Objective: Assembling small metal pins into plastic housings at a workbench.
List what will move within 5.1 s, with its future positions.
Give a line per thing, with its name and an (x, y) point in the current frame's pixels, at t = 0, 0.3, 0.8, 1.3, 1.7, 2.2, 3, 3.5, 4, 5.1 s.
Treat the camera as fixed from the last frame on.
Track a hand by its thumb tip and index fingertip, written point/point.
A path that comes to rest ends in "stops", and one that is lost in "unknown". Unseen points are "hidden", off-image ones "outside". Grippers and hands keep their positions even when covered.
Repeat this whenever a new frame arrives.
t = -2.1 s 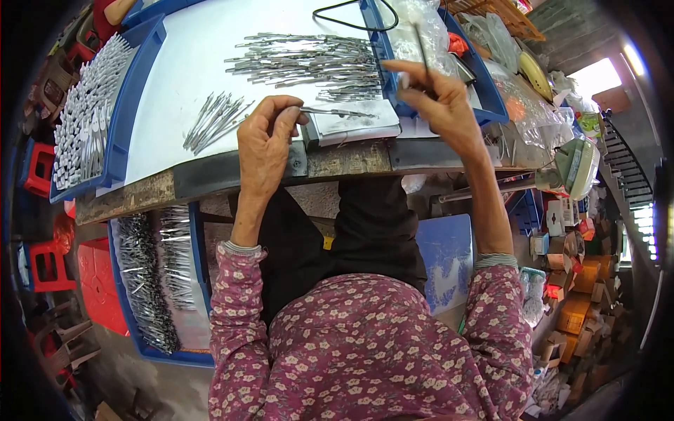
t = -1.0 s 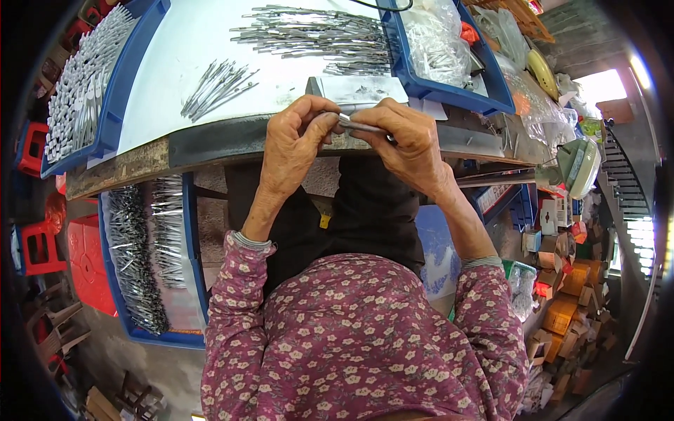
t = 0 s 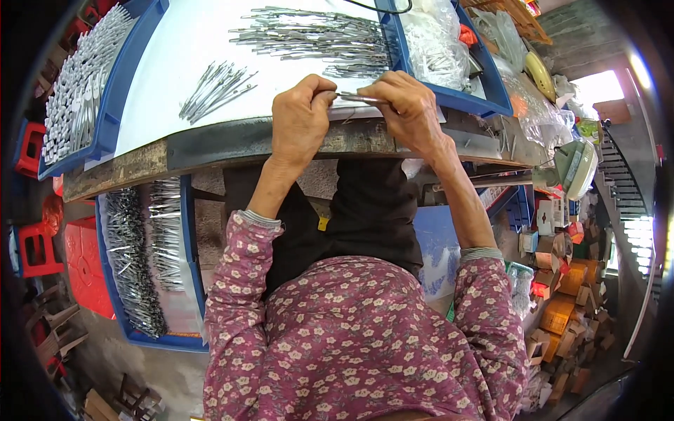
metal awl with dark handle: (377, 101) (376, 97) (385, 56) (378, 63) (453, 70) (478, 80) (429, 53) (425, 50) (421, 53) (445, 72)
thin metal pin: (338, 95) (342, 100) (342, 101) (343, 102) (350, 101) (356, 98) (321, 92) (239, 93) (218, 92) hidden
small white plastic housing: (347, 95) (352, 100) (348, 101) (354, 101) (359, 101) (364, 98) (329, 89) (244, 87) hidden hidden
left hand: (332, 96)/(337, 90) (329, 99)/(329, 93) (333, 101)/(332, 95) (332, 98)/(333, 96) (330, 100)/(331, 98) (337, 95)/(338, 90) (313, 96)/(313, 92) (226, 109)/(223, 102) (203, 96)/(203, 96) (336, 62)/(337, 56)
right hand: (379, 100)/(365, 90) (378, 98)/(371, 88) (357, 70)/(355, 55) (347, 79)/(358, 73) (401, 61)/(406, 57) (446, 74)/(445, 81) (432, 63)/(431, 57) (424, 66)/(426, 60) (424, 65)/(425, 64) (430, 81)/(425, 81)

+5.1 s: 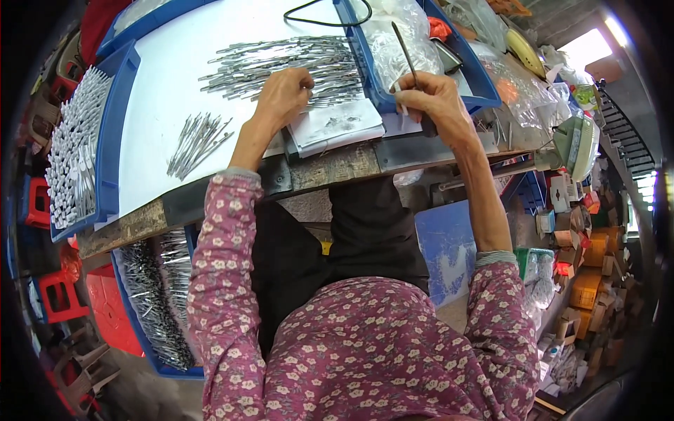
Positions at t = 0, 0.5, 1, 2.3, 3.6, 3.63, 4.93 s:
metal awl with dark handle: (415, 80) (402, 100) (398, 105) (356, 195) (351, 85) (355, 86) (409, 67)
thin metal pin: hidden hidden hidden (312, 160) (317, 132) (317, 133) (324, 132)
small white plastic housing: (399, 93) (381, 108) (375, 116) (322, 163) (324, 131) (323, 133) (333, 130)
left hand: (307, 90)/(307, 83) (307, 96)/(312, 89) (292, 87)/(295, 81) (309, 159)/(313, 153) (307, 137)/(306, 131) stops
right hand: (400, 94)/(396, 94) (385, 123)/(376, 107) (377, 126)/(374, 113) (363, 180)/(338, 167) (327, 107)/(328, 92) (330, 106)/(333, 92) (334, 93)/(346, 86)

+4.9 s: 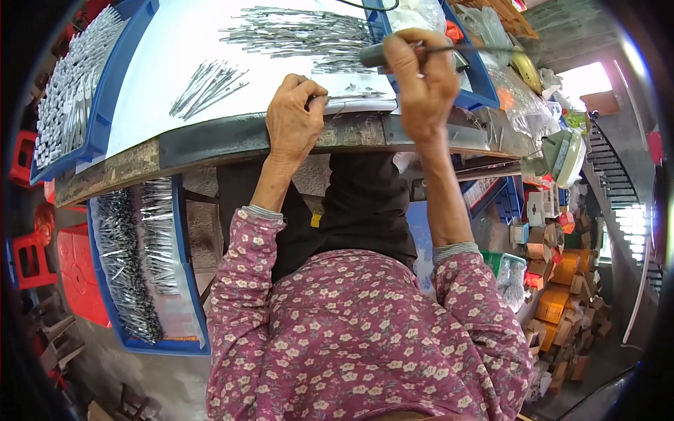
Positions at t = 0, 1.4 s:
metal awl with dark handle: (437, 49) (411, 57)
thin metal pin: (340, 97) (326, 86)
small white plastic housing: (349, 97) (333, 83)
left hand: (323, 98)/(323, 97) (312, 91)/(311, 88)
right hand: (367, 57)/(376, 55) (423, 66)/(417, 61)

